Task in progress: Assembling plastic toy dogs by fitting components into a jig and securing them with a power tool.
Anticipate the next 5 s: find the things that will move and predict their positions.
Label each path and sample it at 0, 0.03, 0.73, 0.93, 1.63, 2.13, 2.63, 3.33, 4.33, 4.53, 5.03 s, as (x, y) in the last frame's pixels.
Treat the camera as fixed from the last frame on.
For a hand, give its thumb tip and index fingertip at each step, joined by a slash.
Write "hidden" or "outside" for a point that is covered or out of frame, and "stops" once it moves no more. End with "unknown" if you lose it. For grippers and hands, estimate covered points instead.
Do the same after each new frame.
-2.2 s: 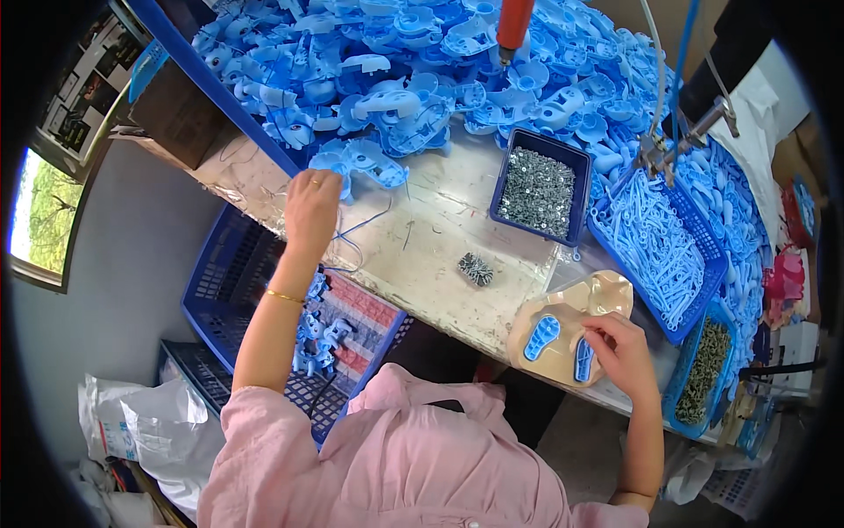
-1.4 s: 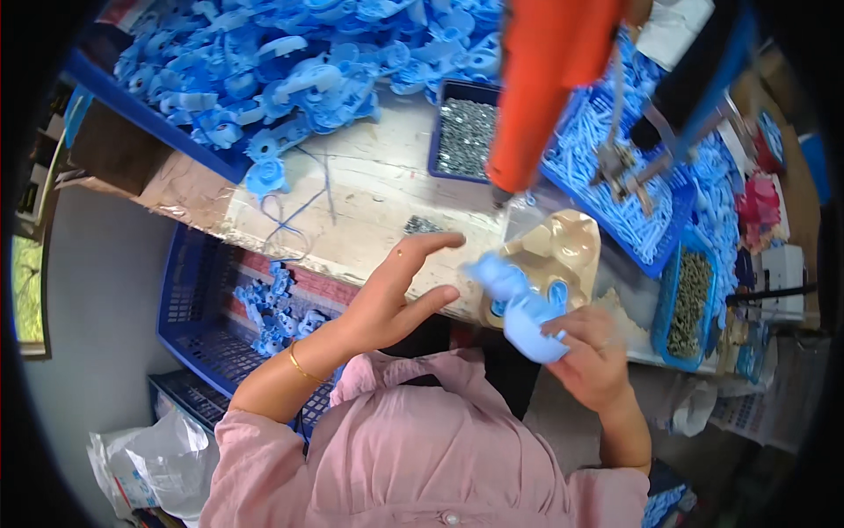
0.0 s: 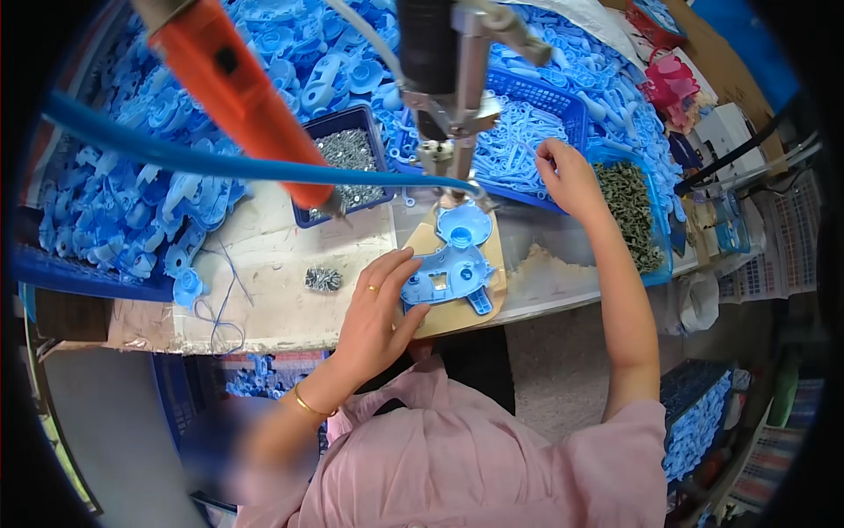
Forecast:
thin blue plastic link rod: hidden hidden (449, 272) (459, 282) (476, 294) (465, 296) (442, 274) (448, 277) (440, 275) stops
small olive-green pin: hidden hidden hidden (617, 231) (483, 273) (479, 287) (474, 265) (469, 272) hidden hidden hidden
orange electric screwdriver: (237, 99) (237, 99) (237, 99) (237, 99) (237, 99) (237, 99) (237, 99) (237, 99) (272, 69) (310, 76) (351, 94)
left hand: (422, 308)/(421, 261) (422, 308)/(422, 261) (447, 281)/(456, 280) (455, 290)/(465, 290) (476, 295)/(466, 289) (472, 299)/(459, 287) (430, 295)/(420, 253) (428, 286)/(423, 273) (320, 213)/(314, 212) (353, 193)/(347, 184) (369, 207)/(361, 203)
right hand: (538, 165)/(540, 160) (539, 163)/(542, 157) (628, 228)/(629, 222) (619, 231)/(622, 228) (491, 278)/(483, 273) (486, 289)/(481, 286) (473, 272)/(473, 255) (473, 274)/(470, 261) (230, 114)/(249, 70) (268, 115)/(296, 81) (318, 125)/(319, 103)

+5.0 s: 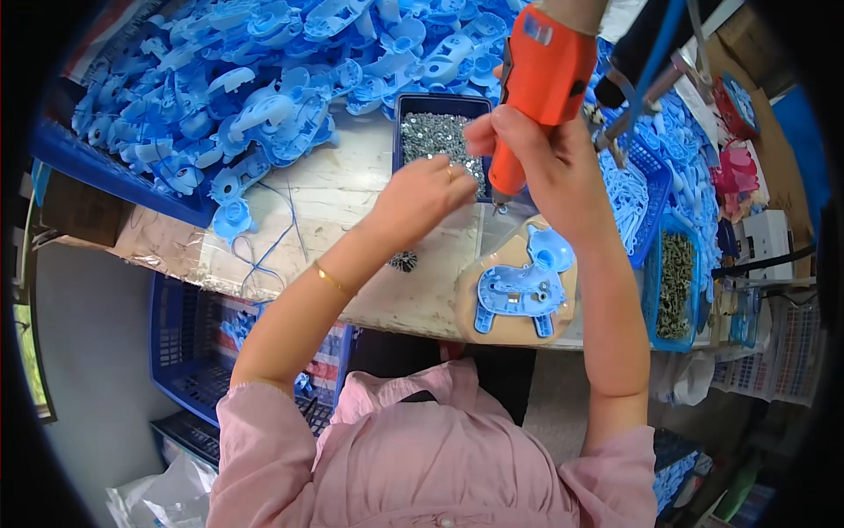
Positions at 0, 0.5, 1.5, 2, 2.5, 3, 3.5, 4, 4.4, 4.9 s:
blue toy dog body shell: (526, 282) (526, 282) (506, 288) (509, 285) (539, 283) (543, 282) (537, 275) (399, 362) hidden hidden
orange electric screwdriver: (538, 95) (607, 150) (582, 210) (555, 143) (502, 4) stops
black auto-feed power screwdriver: (644, 50) (644, 50) (644, 50) (639, 84) (634, 111) (703, 188) (702, 183) (563, 0) stops
left hand: (465, 199)/(460, 193) (507, 263)/(504, 251) (507, 295)/(499, 250) (504, 294)/(490, 250) (513, 322)/(520, 291) (524, 323)/(532, 298) (519, 317)/(523, 304) (343, 391)/(346, 372) (368, 373)/(364, 326) (566, 330)/(599, 299)
right hand: (499, 109)/(493, 84) (564, 161)/(534, 136) (518, 232)/(521, 232) (513, 227)/(515, 181) (668, 23)/outside (676, 192)/(690, 133) (662, 196)/(679, 160) (683, 134)/(679, 130) (663, 143)/(659, 127) (639, 269)/(628, 201)

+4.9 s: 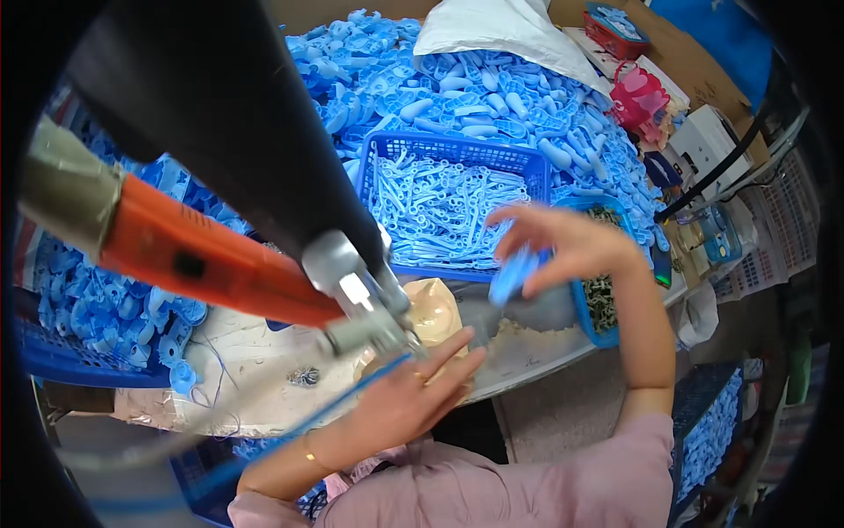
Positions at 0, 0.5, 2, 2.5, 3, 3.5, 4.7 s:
blue toy dog body shell: hidden hidden (197, 260) (349, 355) (420, 344) (416, 354) (425, 357)
blue toy leg piece: (514, 275) (448, 374) (450, 374) (451, 381) (451, 389) stops
left hand: (463, 393)/(481, 355) (428, 409)/(448, 384) (218, 287)/(206, 280) (359, 409)/(363, 394) (398, 402)/(395, 378) (391, 399)/(373, 352) (409, 399)/(407, 358)
right hand: (530, 295)/(487, 229) (521, 126)/(527, 121) (439, 351)/(438, 345) (398, 404)/(357, 393) (458, 385)/(443, 372) (451, 387)/(421, 379) (486, 225)/(478, 213)

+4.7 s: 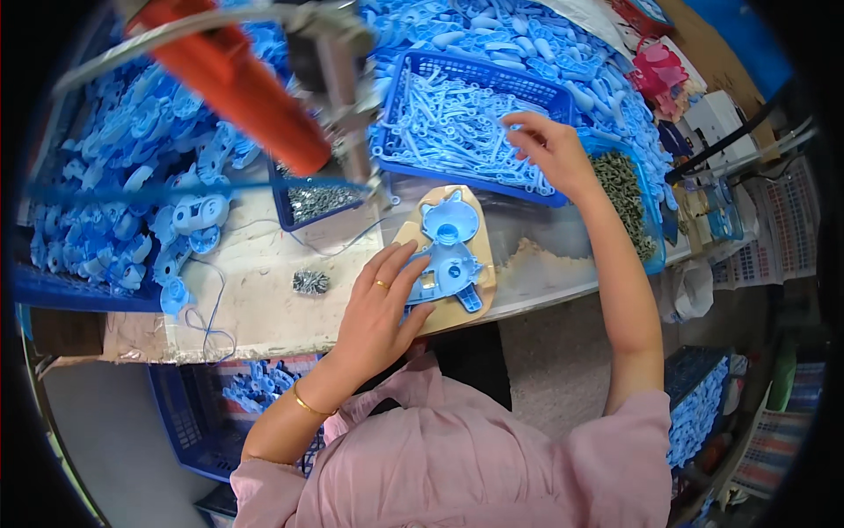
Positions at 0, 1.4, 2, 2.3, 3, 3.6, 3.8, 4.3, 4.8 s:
thin blue plastic link rod: hidden (460, 289) (441, 272) (446, 281) (438, 284) (426, 274) stops
small olive-green pin: hidden hidden (545, 190) (457, 260) (449, 275) (457, 259) (453, 266) stops
left hand: (425, 308)/(428, 259) (455, 296)/(459, 279) (447, 285)/(446, 276) (448, 281)/(441, 274) (445, 294)/(440, 278) (413, 282)/(408, 256) (411, 282)/(409, 260) (414, 284)/(407, 278) (413, 282)/(408, 275)
right hand: (510, 142)/(502, 131) (604, 157)/(606, 157) (550, 185)/(540, 179) (463, 260)/(454, 256) (453, 286)/(445, 268) (459, 263)/(458, 249) (457, 272)/(452, 259) (459, 273)/(454, 265) (457, 268)/(458, 259)

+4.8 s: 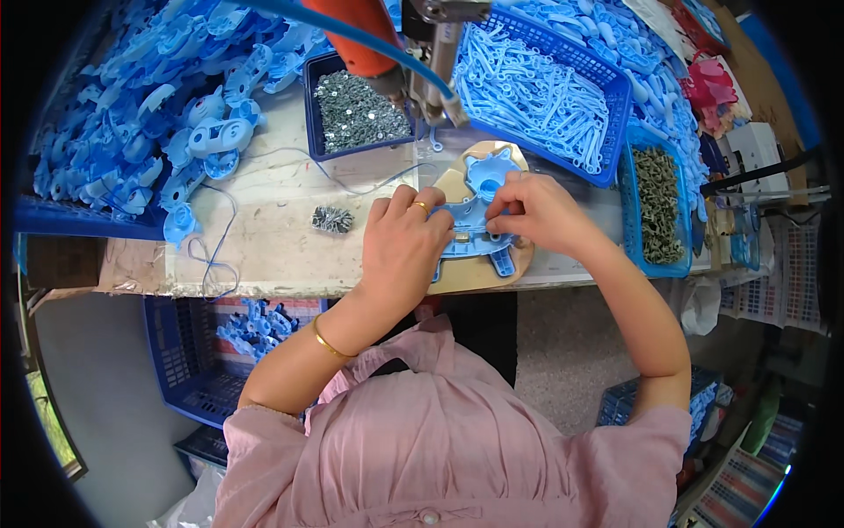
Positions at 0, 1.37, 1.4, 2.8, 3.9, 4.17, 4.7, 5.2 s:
orange electric screwdriver: (359, 36) (359, 36) (359, 36) outside (224, 31) (233, 49) (322, 45) (355, 16)
black auto-feed power screwdriver: (438, 33) (438, 33) (438, 33) outside outside stops
left hand: (446, 235)/(443, 227) (376, 164)/(373, 163) (358, 152)/(357, 151) outside (239, 134)/(253, 122) (305, 150)/(299, 137) (382, 106)/(385, 64) (368, 143)/(364, 129)
right hand: (494, 229)/(495, 220) (342, 58)/outside (334, 47)/outside (508, 3)/outside (175, 102)/(203, 11) (195, 116)/(217, 46) (258, 94)/(276, 41) (289, 73)/(297, 38)

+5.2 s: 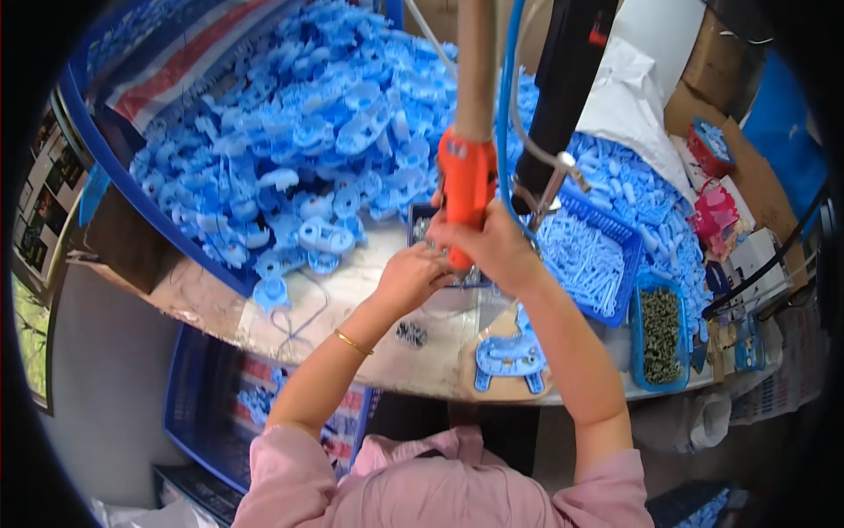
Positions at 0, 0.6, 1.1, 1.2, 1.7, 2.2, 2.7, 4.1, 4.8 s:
blue toy dog body shell: (512, 352) (512, 352) (512, 352) (507, 358) (510, 359) (510, 362) (508, 358) (533, 347) (533, 350)
orange electric screwdriver: (466, 191) (499, 238) (519, 261) (528, 275) (535, 285) (537, 285) (534, 284) (441, 188) (441, 188)
black auto-feed power screwdriver: (563, 92) (563, 92) (563, 92) (563, 92) (563, 92) (563, 92) (563, 92) (671, 245) (648, 257)
left hand: (448, 282)/(447, 271) (479, 334)/(467, 324) (486, 357)/(479, 336) (491, 363)/(483, 324) (501, 367)/(493, 328) (500, 363)/(492, 328) (501, 359)/(488, 326) (519, 383)/(525, 372) (526, 381)/(525, 364)
right hand: (431, 230)/(435, 203) (465, 266)/(466, 243) (480, 295)/(479, 270) (490, 304)/(490, 282) (499, 308)/(500, 289) (499, 306)/(501, 294) (495, 303)/(500, 293) (662, 233)/(645, 196) (636, 225)/(645, 189)

